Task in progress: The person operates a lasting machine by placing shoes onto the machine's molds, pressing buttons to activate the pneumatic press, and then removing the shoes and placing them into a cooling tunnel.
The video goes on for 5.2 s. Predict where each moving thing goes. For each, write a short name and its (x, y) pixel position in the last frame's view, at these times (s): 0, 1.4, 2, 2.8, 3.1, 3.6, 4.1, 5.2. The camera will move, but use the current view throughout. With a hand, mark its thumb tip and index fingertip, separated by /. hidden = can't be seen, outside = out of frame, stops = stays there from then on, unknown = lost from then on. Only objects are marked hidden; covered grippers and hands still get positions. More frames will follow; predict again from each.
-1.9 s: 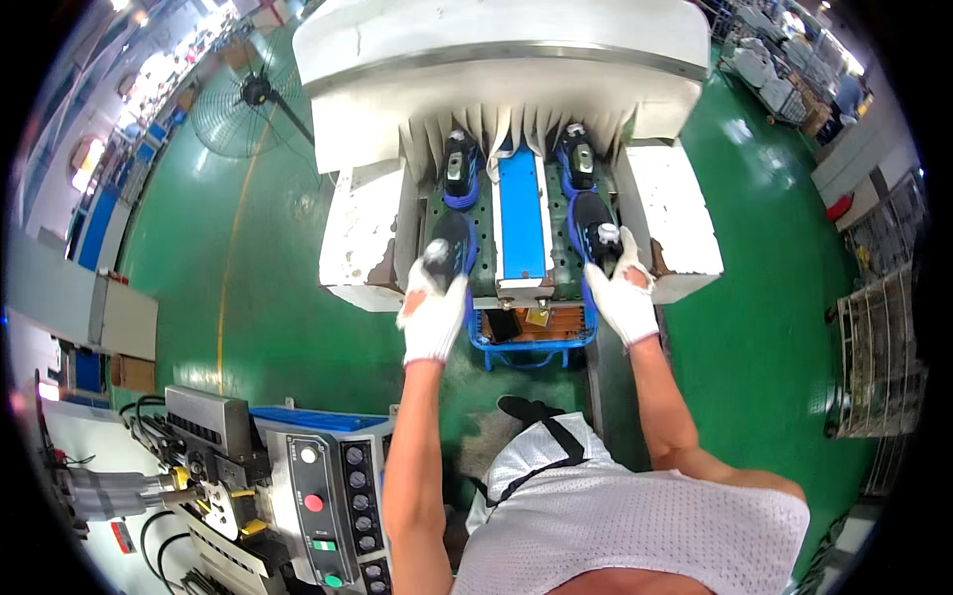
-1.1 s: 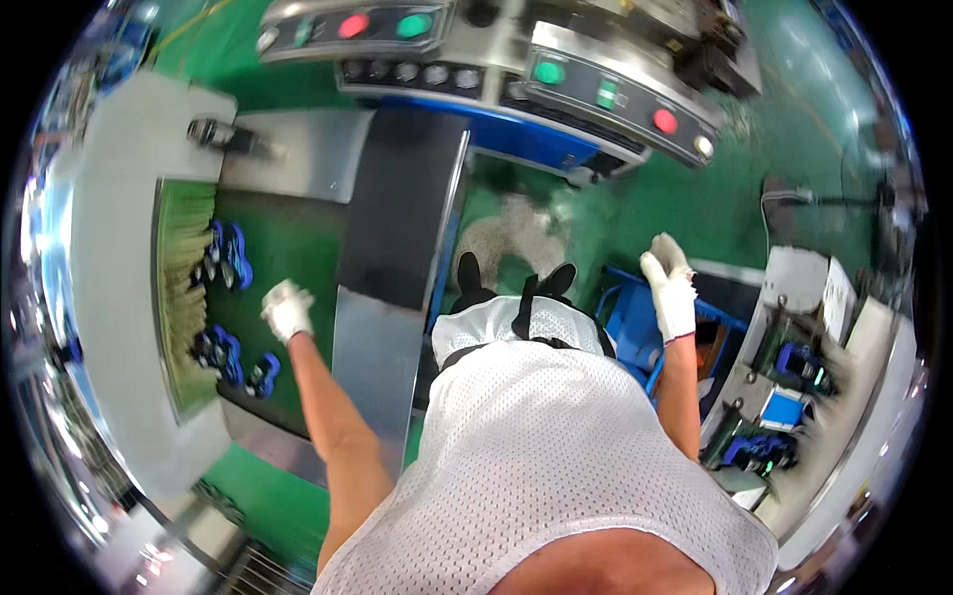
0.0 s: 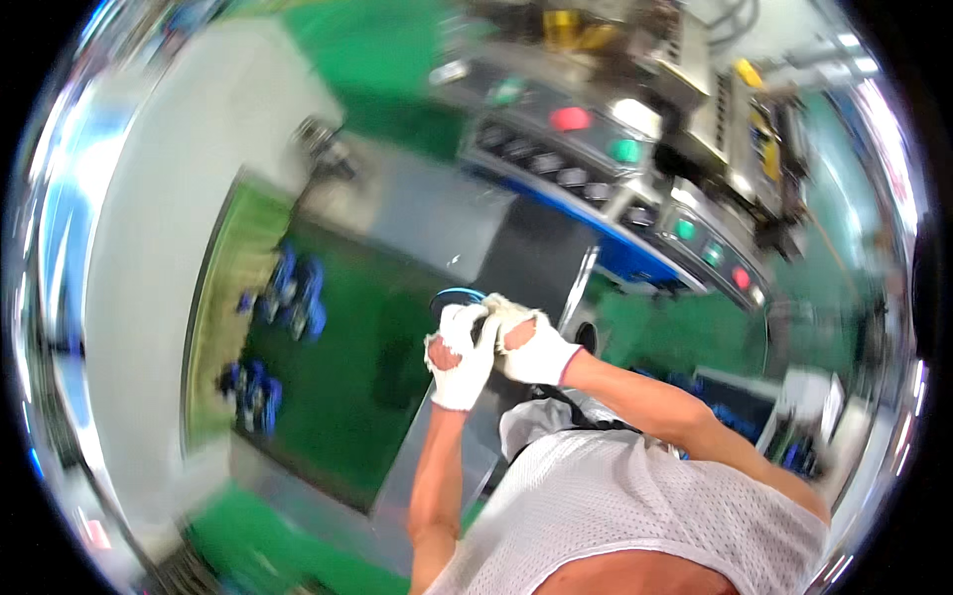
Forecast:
black and blue sneaker: (459, 306) (792, 141) (741, 118) hidden hidden (800, 112) hidden hidden
black and blue sneaker: hidden (734, 183) (444, 439) (434, 427) stops
black and blue sneaker: (308, 299) (308, 299) (308, 299) (320, 304) (396, 343) (608, 234) (757, 172) (721, 153)
left hand: (489, 321)/(482, 316) (714, 186)/(708, 152) (448, 445)/(419, 448) (335, 314)/(311, 307) (386, 348)/(359, 341) (544, 241)/(511, 204) (639, 275)/(616, 256) (555, 38)/(549, 14)
right hand: (491, 354)/(485, 318) (766, 143)/(760, 156) (728, 121)/(740, 112) (644, 345)/(666, 303) (543, 346)/(555, 316) (637, 292)/(616, 259) (786, 199)/(738, 164) (745, 187)/(697, 166)

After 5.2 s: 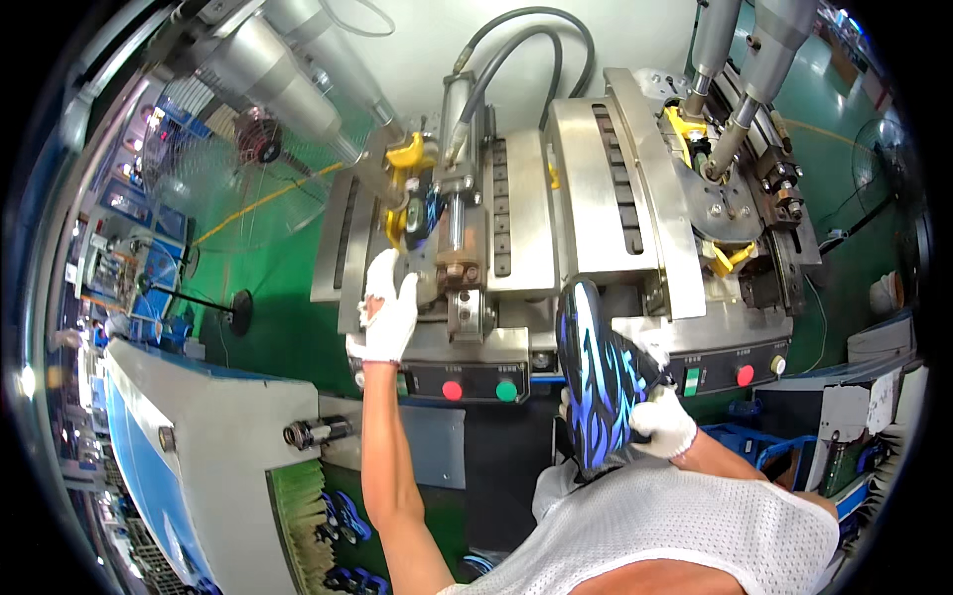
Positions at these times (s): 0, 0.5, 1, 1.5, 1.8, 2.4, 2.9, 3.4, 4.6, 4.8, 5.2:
black and blue sneaker: (599, 375) (629, 366) (397, 236) (442, 183) (419, 217) (398, 254) hidden hidden hidden hidden hidden
black and blue sneaker: (421, 208) (423, 213) (407, 409) (498, 517) (501, 579) (488, 571) stops
black and blue sneaker: (372, 591) (372, 591) (372, 591) (372, 591) (372, 591) (372, 591) (386, 587) (445, 533) (771, 381) (780, 394) (780, 381)
left hand: (409, 278)/(390, 251) (423, 203)/(395, 199) (410, 434)/(378, 417) (516, 528)/(494, 536) (525, 578)/(513, 593) (493, 586)/(476, 588) (384, 592)/(384, 593) (488, 547)/(477, 542) (668, 390)/(664, 362) (631, 407)/(620, 373) (626, 404)/(616, 370)
right hand: (631, 417)/(590, 375) (642, 419)/(633, 381) (402, 230)/(406, 221) (439, 214)/(442, 204) (398, 227)/(410, 207) (576, 413)/(548, 380) (588, 492)/(584, 455) (486, 548)/(476, 518) (776, 413)/(753, 397) (781, 423)/(756, 389) (785, 415)/(757, 368)

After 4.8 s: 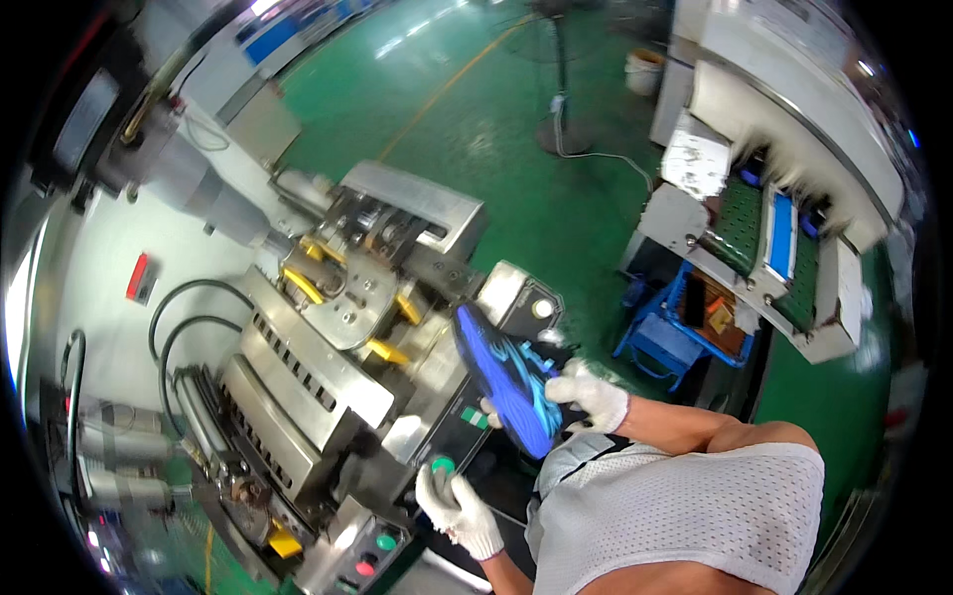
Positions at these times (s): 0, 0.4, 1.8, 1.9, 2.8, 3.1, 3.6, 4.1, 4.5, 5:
black and blue sneaker: hidden hidden (350, 304) (341, 340) outside outside stops
black and blue sneaker: (509, 378) (490, 378) (523, 315) (463, 313) (339, 295) hidden hidden hidden hidden hidden
black and blue sneaker: outside outside outside outside outside outside outside outside outside (363, 504)
left hand: (454, 480)/(422, 470) (444, 485)/(411, 476) (334, 317)/(322, 329) (334, 358)/(313, 357) outside outside outside outside outside (446, 549)/(426, 552)
right hand: (545, 388)/(502, 386) (527, 391)/(485, 372) (545, 344)/(537, 315) (482, 331)/(482, 317) (344, 329)/(323, 299) (469, 422)/(430, 425) (552, 461)/(508, 447) (531, 590)/(519, 565) outside (407, 500)/(376, 497)

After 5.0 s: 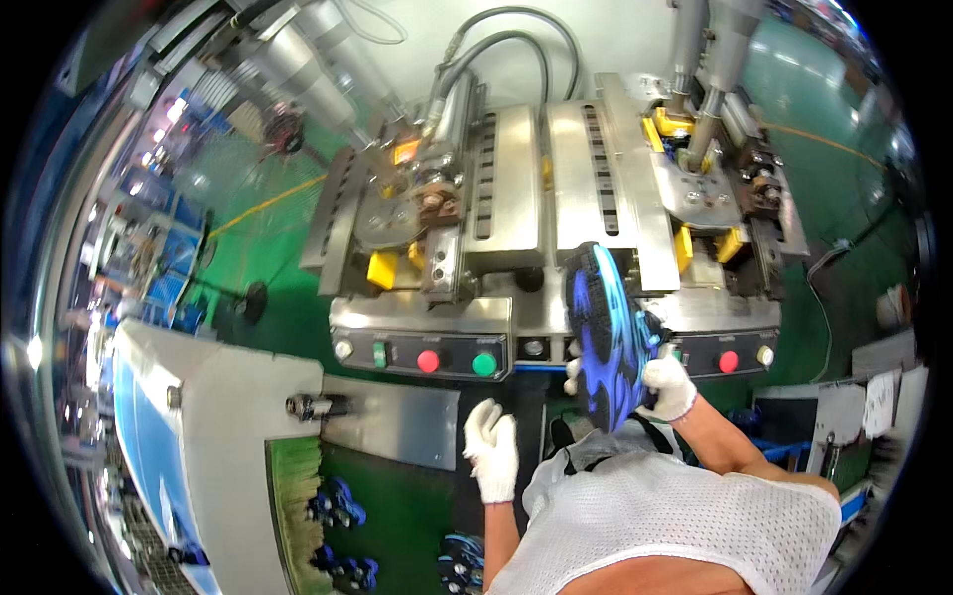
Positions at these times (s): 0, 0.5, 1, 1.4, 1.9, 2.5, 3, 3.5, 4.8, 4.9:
black and blue sneaker: (461, 593) (461, 593) (461, 593) (461, 593) (461, 593) (461, 593) (461, 593) (461, 593) (444, 586) (493, 563)
black and blue sneaker: hidden hidden (421, 192) (421, 192) (421, 203) (438, 437) (475, 497) outside (417, 594) (455, 569)
black and blue sneaker: (608, 336) (650, 299) (582, 336) (578, 304) (602, 312) (434, 207) (454, 184) (406, 221) hidden hidden
left hand: (507, 420)/(485, 404) (558, 417)/(539, 399) (413, 400)/(394, 387) (423, 247)/(413, 218) (421, 194)/(395, 187) (444, 462)/(422, 454) (500, 509)/(480, 523) outside outside (462, 574)/(436, 568)
right hand: (646, 374)/(587, 337) (659, 373)/(689, 331) (619, 371)/(578, 331) (609, 344)/(573, 312) (619, 347)/(601, 323) (422, 192)/(429, 191) (448, 187)/(456, 182) (523, 362)/(487, 327) outside/(446, 580) (497, 581)/(493, 549)

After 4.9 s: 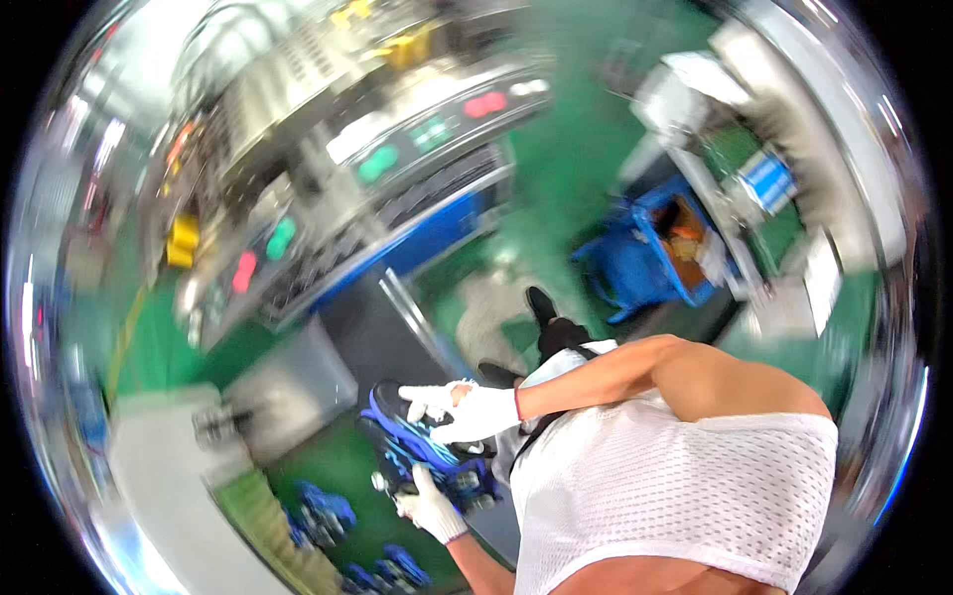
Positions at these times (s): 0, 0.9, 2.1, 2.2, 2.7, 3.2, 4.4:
black and blue sneaker: (417, 416) (792, 222) hidden hidden (801, 192) (801, 192) hidden
black and blue sneaker: (399, 458) (773, 132) hidden hidden (762, 125) (762, 125) hidden
black and blue sneaker: hidden hidden hidden hidden (383, 35) (383, 35) (405, 453)
black and blue sneaker: (402, 568) hidden (404, 541) (400, 537) (324, 358) (522, 106) (394, 30)
left hand: (417, 465)/(398, 481) (766, 161)/(746, 139) (402, 552)/(404, 556) (399, 553)/(400, 556) (357, 353)/(342, 340) (392, 37)/(358, 35) (424, 475)/(400, 501)
right hand: (438, 436)/(407, 402) (796, 204)/(805, 221) (556, 266)/(547, 250) (479, 299)/(477, 273) (384, 363)/(354, 344) (541, 121)/(523, 126) (385, 45)/(398, 43)

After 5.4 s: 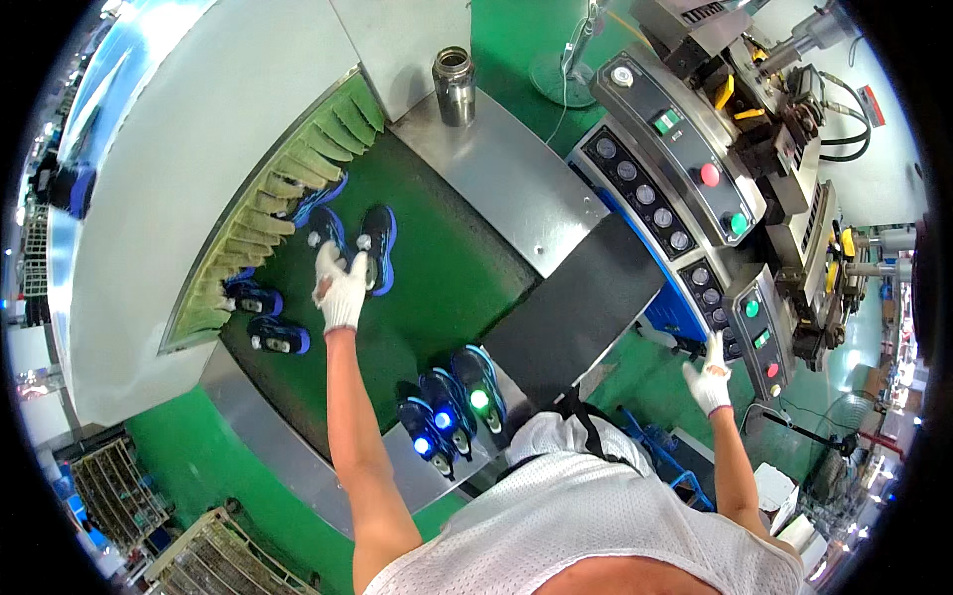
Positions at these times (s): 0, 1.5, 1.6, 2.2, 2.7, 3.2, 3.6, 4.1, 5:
black and blue sneaker: hidden hidden hidden (764, 98) (705, 82) (749, 126) (652, 290) (615, 351) (402, 443)
black and blue sneaker: (377, 248) (739, 283) (741, 284) (697, 290) (668, 341) (689, 126) (716, 110) (703, 92) hidden
left hand: (362, 263)/(334, 249) (682, 284)/(670, 254) (676, 276)/(666, 246) (734, 117)/(744, 108) (693, 70)/(702, 55) (699, 131)/(685, 76) (618, 299)/(585, 271) (599, 381)/(556, 381) (431, 457)/(403, 456)
right hand: (686, 367)/(714, 331) (833, 322)/(807, 278) (833, 326)/(811, 278) (810, 319)/(796, 283) (783, 336)/(771, 310) (786, 139)/(777, 132) (700, 85)/(702, 88) (702, 74)/(702, 74) (442, 460)/(425, 420)

